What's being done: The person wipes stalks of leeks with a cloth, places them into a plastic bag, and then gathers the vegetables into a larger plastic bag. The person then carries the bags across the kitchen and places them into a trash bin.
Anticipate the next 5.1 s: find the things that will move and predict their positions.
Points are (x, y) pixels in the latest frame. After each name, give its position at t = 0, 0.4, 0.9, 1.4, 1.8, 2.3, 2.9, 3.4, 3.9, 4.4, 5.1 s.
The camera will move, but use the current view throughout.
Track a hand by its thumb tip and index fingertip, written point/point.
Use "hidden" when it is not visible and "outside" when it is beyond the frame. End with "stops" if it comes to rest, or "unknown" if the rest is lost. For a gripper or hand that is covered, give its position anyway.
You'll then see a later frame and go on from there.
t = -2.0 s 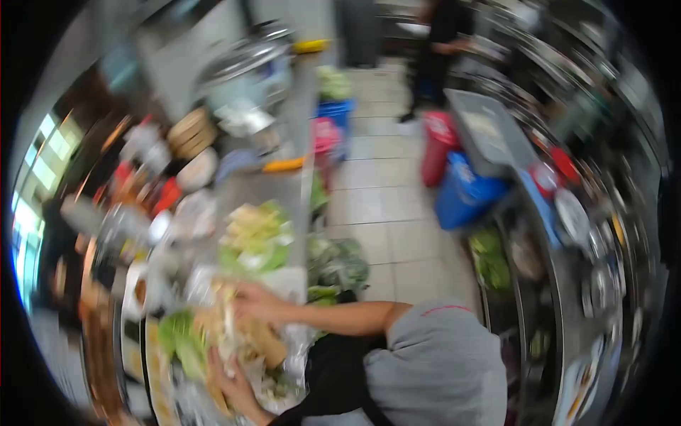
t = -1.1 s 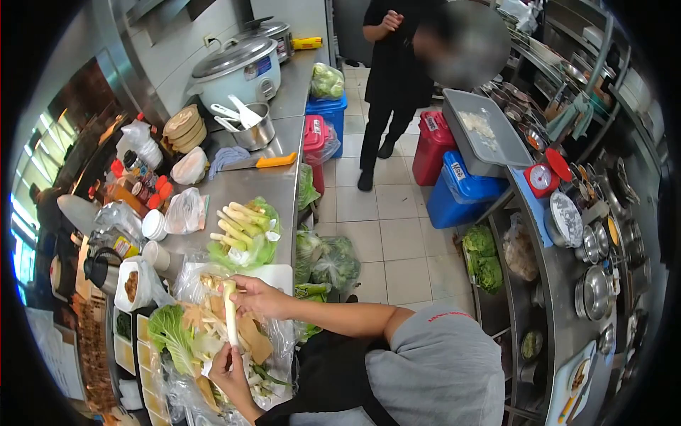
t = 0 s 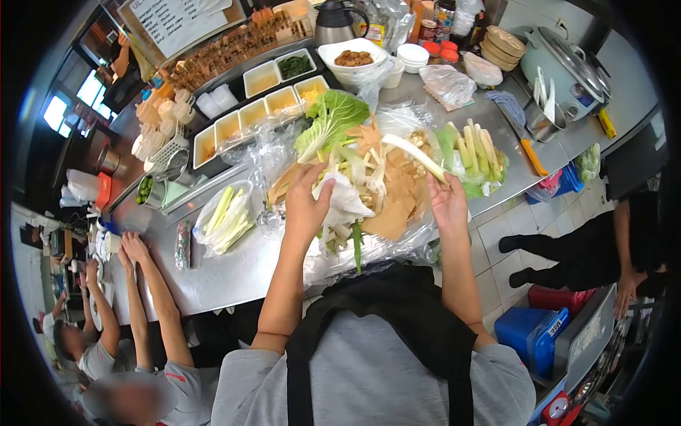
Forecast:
pale leek stalk: (416, 153) (382, 165) (345, 171) (349, 178) (336, 185) (314, 185) (211, 222) hidden hidden hidden hidden
pale leek stalk: hidden hidden hidden hidden hidden hidden hidden hidden hidden (491, 149) (376, 163)
white cloth: (343, 199) (333, 190) (358, 184) (341, 186) (338, 189) (315, 228) (243, 333) (246, 287) (310, 212) (270, 227) (270, 227)
left hand: (334, 184)/(328, 165) (323, 193)/(320, 180) (354, 185)/(357, 175) (326, 177)/(337, 172) (330, 189)/(339, 184) (312, 212)/(324, 203) (256, 319)/(253, 304) (241, 282)/(249, 264) (308, 211)/(298, 197) (259, 227)/(243, 223) (371, 164)/(370, 160)
right hand: (448, 172)/(446, 167) (409, 193)/(399, 183) (363, 210)/(361, 192) (361, 209)/(366, 189) (355, 203)/(354, 189) (313, 174)/(305, 177) (220, 221)/(209, 217) (255, 262)/(249, 260) (427, 159)/(431, 148) (489, 145)/(497, 139) (391, 163)/(389, 145)

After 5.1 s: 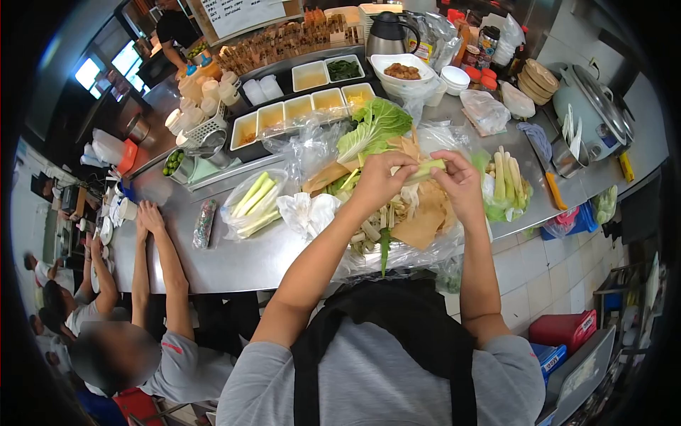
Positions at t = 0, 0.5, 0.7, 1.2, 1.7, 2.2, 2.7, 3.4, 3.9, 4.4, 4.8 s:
pale leek stalk: (419, 168) (421, 172) (410, 177) (446, 180) (429, 180) (434, 182) (443, 180) (434, 173) (436, 174) (432, 180) (432, 179)
left hand: (415, 169)/(414, 165) (390, 160)/(391, 161) (368, 156)/(367, 158) (365, 171)/(361, 163) (406, 194)/(402, 182) (400, 190)/(401, 185) (391, 183)/(389, 172) (401, 203)/(409, 191) (408, 201)/(410, 196) (404, 210)/(409, 203) (402, 215)/(411, 204)
right hand: (434, 171)/(433, 154) (425, 166)/(433, 150) (433, 175)/(439, 165) (475, 185)/(481, 175) (452, 177)/(453, 166) (452, 176)/(451, 166) (471, 172)/(470, 162) (447, 159)/(447, 150) (443, 162)/(445, 151) stops

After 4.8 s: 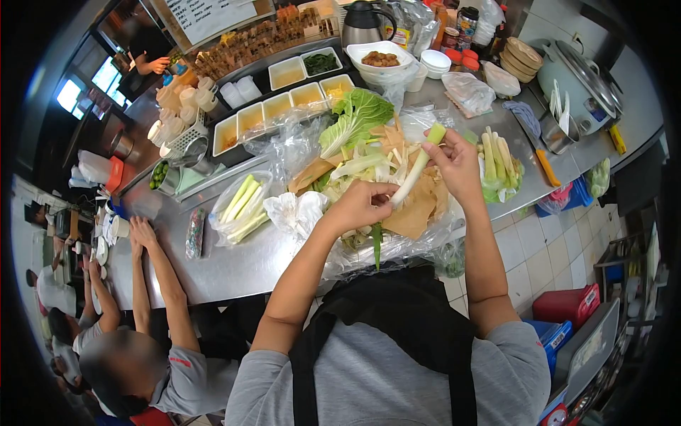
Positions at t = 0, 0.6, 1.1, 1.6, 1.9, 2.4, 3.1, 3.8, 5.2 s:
pale leek stalk: (417, 166) (415, 170) (418, 165) (424, 136) (300, 152) (237, 200) hidden hidden hidden
thick leek stalk: hidden hidden hidden hidden hidden hidden (508, 159) (487, 132) (406, 155)
left hand: (389, 206)/(398, 194) (387, 206)/(392, 199) (389, 194)/(395, 191) (365, 188)/(367, 179) (230, 213)/(219, 206) (218, 233)/(207, 218) (214, 221)/(206, 213) (385, 165)/(388, 147) (401, 163)/(400, 155)
right hand: (425, 144)/(425, 135) (423, 148)/(417, 137) (438, 140)/(433, 129) (449, 134)/(450, 127) (323, 154)/(323, 143) (249, 198)/(241, 193) (503, 143)/(507, 141) (522, 139)/(518, 141) (416, 160)/(414, 145)

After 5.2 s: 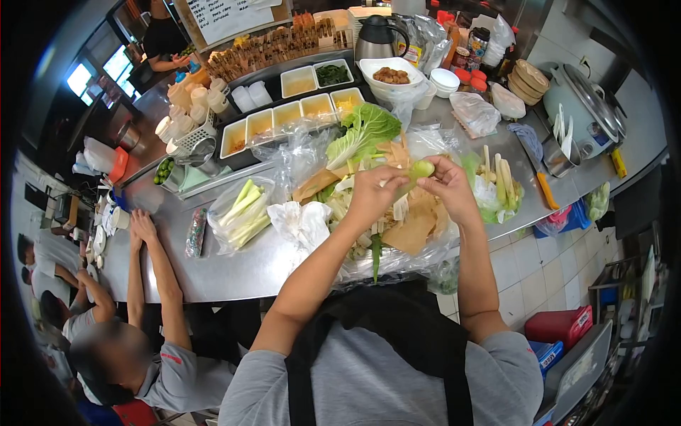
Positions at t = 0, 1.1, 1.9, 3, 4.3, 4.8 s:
thick leek stalk: (412, 174) (426, 174) (394, 172) (383, 191) (389, 187) (406, 174)
left hand: (406, 181)/(406, 172) (408, 189)/(408, 166) (381, 170)/(380, 168) (313, 159)/(320, 152) (356, 171)/(360, 164) (329, 182)/(324, 170)
right hand: (420, 179)/(419, 164) (450, 172)/(449, 149) (400, 174)/(400, 157) (399, 201)/(406, 195) (411, 202)/(413, 193) (420, 192)/(403, 189)

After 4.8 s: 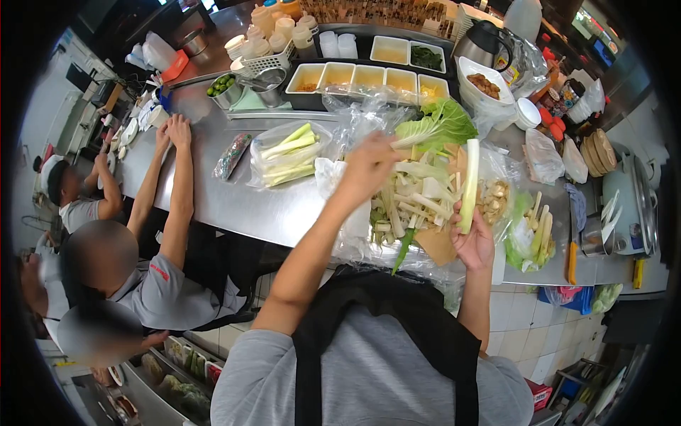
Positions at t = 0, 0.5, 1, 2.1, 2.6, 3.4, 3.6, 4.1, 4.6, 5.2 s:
thick leek stalk: (469, 186) (408, 171) (416, 193) (387, 180) (409, 164) (331, 125) (295, 135) (277, 143) hidden hidden
white cloth: (332, 183) (349, 164) (379, 124) (392, 187) (379, 229) (254, 169) (248, 157) (233, 169) (215, 165) (250, 205)
clear plastic bag of leeks: (287, 155) (287, 155) (287, 155) (287, 155) (287, 155) (287, 155) (281, 159) (280, 159) (273, 156) (279, 169)
left hand: (396, 161)/(395, 146) (353, 188)/(354, 176) (368, 128)/(367, 119) (387, 182)/(398, 180) (370, 200)/(381, 204) (269, 171)/(258, 181) (257, 147)/(245, 155) (244, 156)/(244, 164) (229, 158)/(228, 161) (231, 173)/(237, 180)
right hand: (475, 209)/(460, 198) (413, 197)/(409, 183) (426, 220)/(417, 207) (405, 203)/(403, 186) (420, 134)/(403, 140) (333, 135)/(324, 115) (285, 144)/(282, 143) (313, 122)/(312, 126) (304, 104)/(305, 108) (315, 131)/(312, 135)

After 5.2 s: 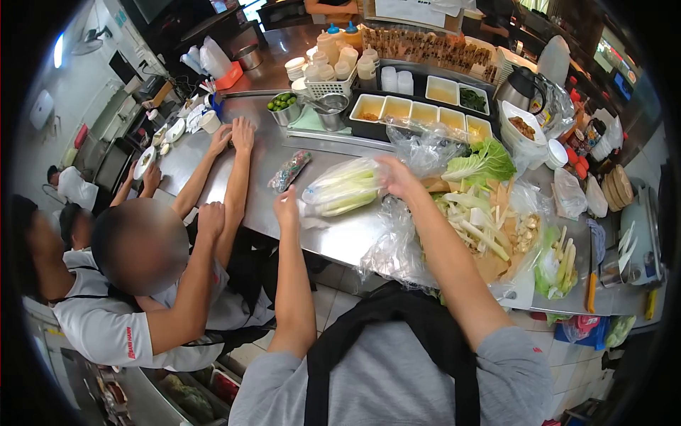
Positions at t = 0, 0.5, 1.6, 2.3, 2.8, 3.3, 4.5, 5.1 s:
curved leek stalk: hidden hidden hidden (576, 263) (583, 251) (517, 239) (503, 190) (488, 181)
white cloth: (310, 217) hidden hidden hidden hidden hidden (483, 221) (496, 211)
clear plastic bag of leeks: (343, 187) (347, 180) (357, 174) stops
left hand: (294, 184)/(298, 192) (317, 190)/(313, 172) (340, 173)/(337, 160) (442, 191)/(445, 182) (466, 208)/(470, 197) (510, 216)/(511, 212) (476, 219)/(481, 199) (497, 206)/(495, 201)
right hand: (380, 156)/(377, 159) (380, 176)/(373, 147) (442, 182)/(443, 176) (571, 278)/(577, 278) (582, 273)/(581, 272) (528, 251)/(527, 244) (513, 224)/(502, 218) (505, 213)/(507, 206)

